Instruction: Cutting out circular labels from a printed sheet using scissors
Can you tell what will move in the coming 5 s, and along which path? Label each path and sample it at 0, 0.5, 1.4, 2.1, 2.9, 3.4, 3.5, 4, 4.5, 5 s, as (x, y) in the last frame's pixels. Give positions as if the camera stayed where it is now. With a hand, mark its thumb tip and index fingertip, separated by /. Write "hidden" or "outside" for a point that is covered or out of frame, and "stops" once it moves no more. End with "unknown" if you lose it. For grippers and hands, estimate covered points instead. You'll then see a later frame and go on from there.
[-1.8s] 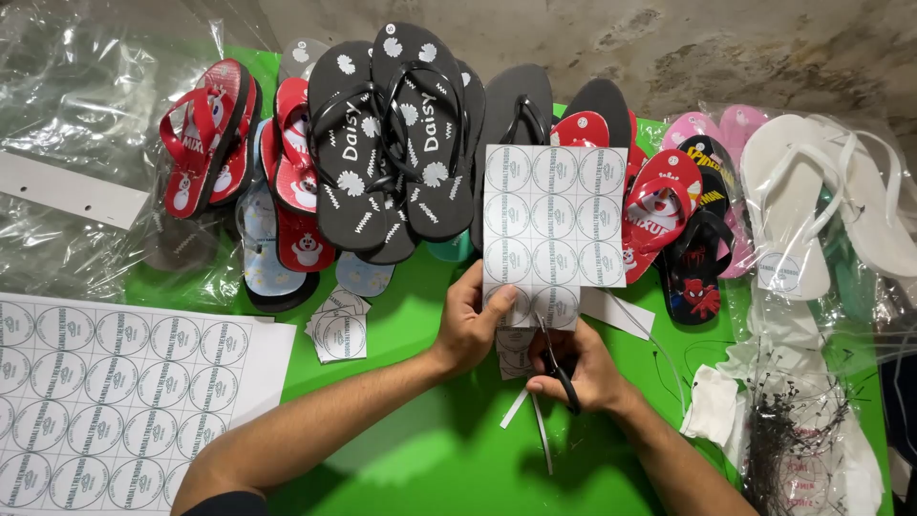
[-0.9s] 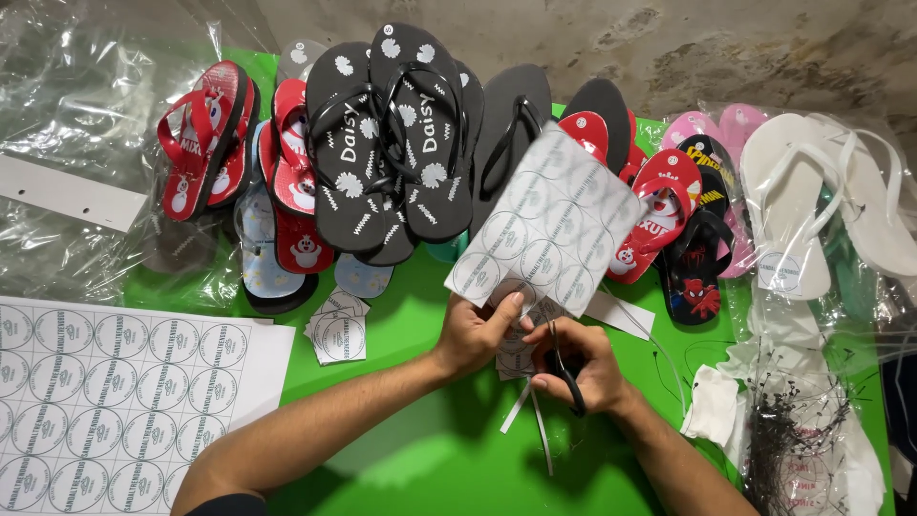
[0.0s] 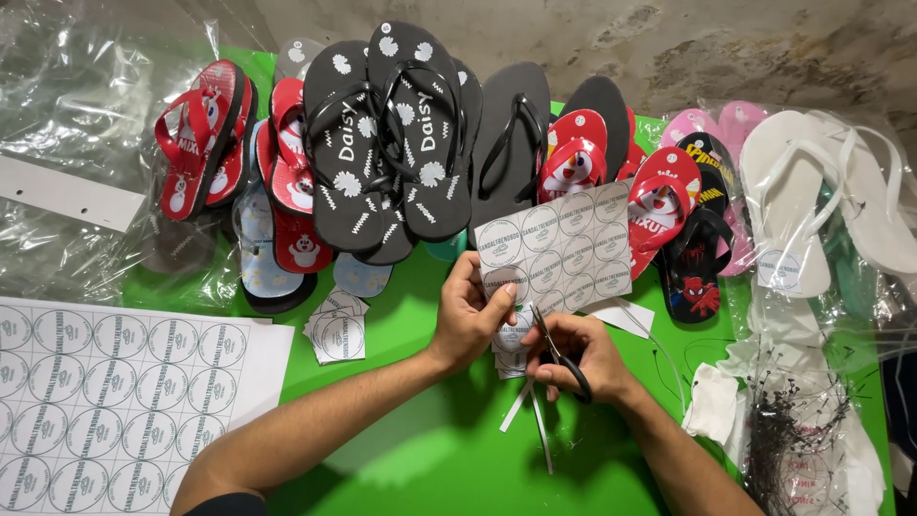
left hand: (510, 286)/(505, 270) (516, 287)/(509, 272) (518, 288)/(510, 278) (529, 288)/(516, 278) (534, 296)/(520, 289) (532, 295)/(519, 286) (531, 296)/(518, 287) (533, 295)/(519, 286) (521, 289)/(518, 314) (528, 299)/(524, 325)

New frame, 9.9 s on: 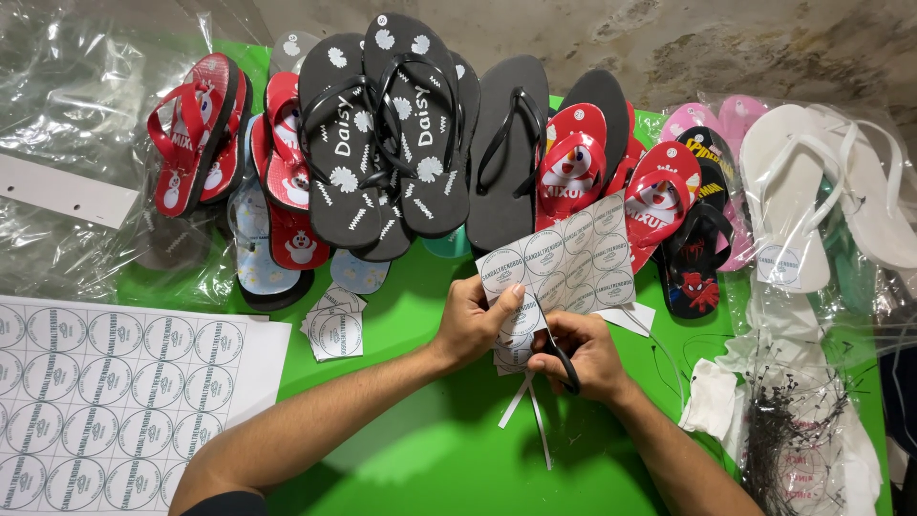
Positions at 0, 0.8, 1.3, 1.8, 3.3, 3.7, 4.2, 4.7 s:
small printed label sheet: (559, 262) (564, 267) (562, 266) (562, 266) (565, 267) (566, 269) (565, 279) (577, 286)
black-handled scissors: (552, 343) (555, 343) (554, 342) (552, 342) (553, 341) (557, 345) (576, 328) (559, 339)
left hand: (519, 288)/(515, 307) (521, 295)/(525, 305) (522, 293)/(528, 303) (523, 292)/(528, 305) (520, 295)/(524, 306) (523, 293)/(518, 306) (534, 326)/(531, 292) (533, 348)/(527, 264)
right hand: (525, 363)/(535, 350) (528, 364)/(533, 348) (528, 361)/(532, 347) (526, 361)/(533, 347) (525, 360)/(537, 351) (525, 361)/(540, 349) (535, 331)/(554, 323) (528, 342)/(542, 330)

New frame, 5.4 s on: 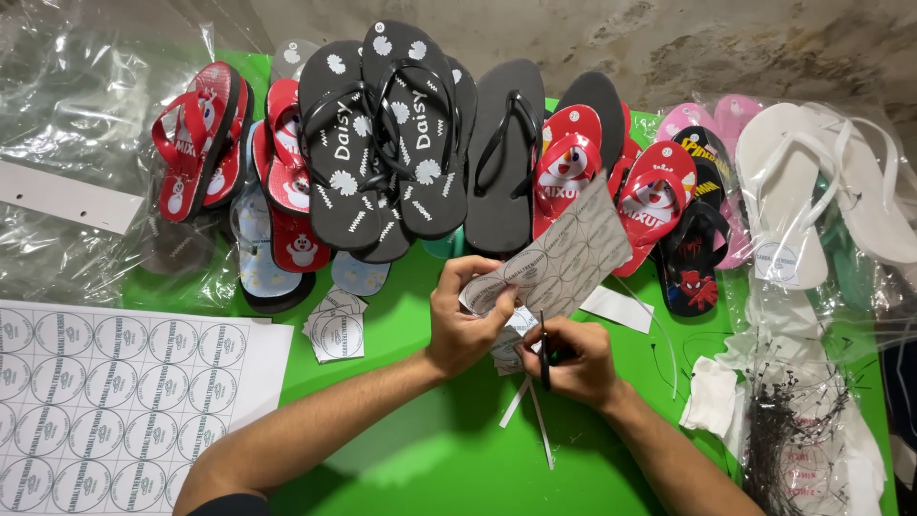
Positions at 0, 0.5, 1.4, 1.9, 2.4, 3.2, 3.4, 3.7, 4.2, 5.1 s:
small printed label sheet: (553, 262) (543, 222) (516, 223) (511, 229) (508, 220) (472, 220) (470, 218) (480, 224) (486, 238) (486, 239)
black-handled scissors: (543, 353) (592, 316) (597, 319) (599, 314) (614, 305) (566, 341) (554, 345) (552, 342) stops
left hand: (509, 288)/(491, 267) (517, 297)/(504, 280) (526, 294)/(531, 287) (512, 292)/(514, 320) (534, 303)/(533, 294) (521, 282)/(523, 317) (522, 280)/(522, 313) (529, 286)/(524, 321) (544, 302)/(538, 330) (540, 302)/(547, 317)
right hand: (515, 346)/(522, 342) (550, 306)/(570, 300) (555, 317)/(581, 307) (565, 308)/(586, 296) (580, 291)/(602, 286) (529, 351)/(543, 330) (522, 355)/(532, 341) (521, 352)/(531, 341) (526, 344)/(533, 335) (526, 342)/(531, 335)

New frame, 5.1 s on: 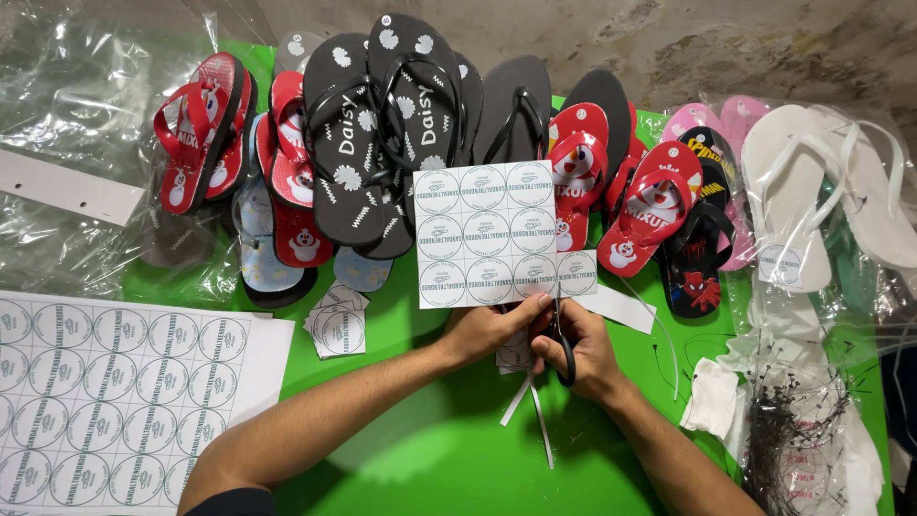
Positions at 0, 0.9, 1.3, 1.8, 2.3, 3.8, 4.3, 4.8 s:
left hand: (545, 302)/(552, 317) (549, 303)/(546, 324) (549, 300)/(547, 320) (553, 297)/(551, 318) (538, 302)/(530, 329) (549, 286)/(528, 333) (551, 290)/(540, 325) (550, 290)/(541, 325)
right hand: (531, 342)/(535, 334) (532, 338)/(538, 334) (533, 336)/(539, 334) (533, 335)/(542, 334) (535, 333)/(542, 333) (530, 341)/(552, 311) (530, 337)/(542, 328) (532, 333)/(549, 312)

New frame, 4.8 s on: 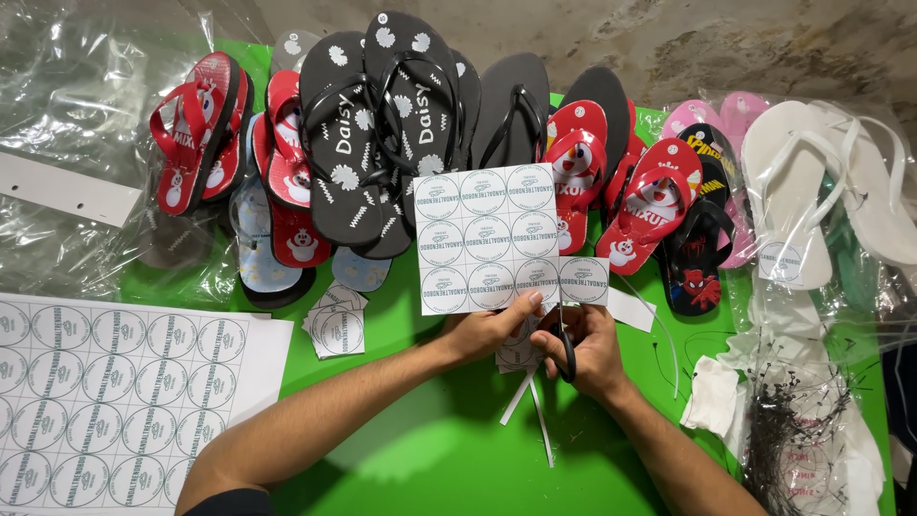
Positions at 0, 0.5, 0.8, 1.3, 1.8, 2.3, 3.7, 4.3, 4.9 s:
left hand: (549, 289)/(540, 324) (550, 288)/(539, 325) (549, 286)/(534, 326) (555, 290)/(541, 327) (559, 301)/(551, 333) (550, 309)/(554, 325) (551, 309)/(556, 316) (555, 318)/(560, 317) (555, 315)/(560, 313)
right hand: (532, 332)/(548, 311) (534, 334)/(552, 303) (533, 333)/(553, 303) (530, 330)/(541, 328) (535, 333)/(540, 325) (535, 330)/(540, 327) (532, 331)/(545, 327) (539, 331)/(548, 326) (539, 329)/(554, 315)

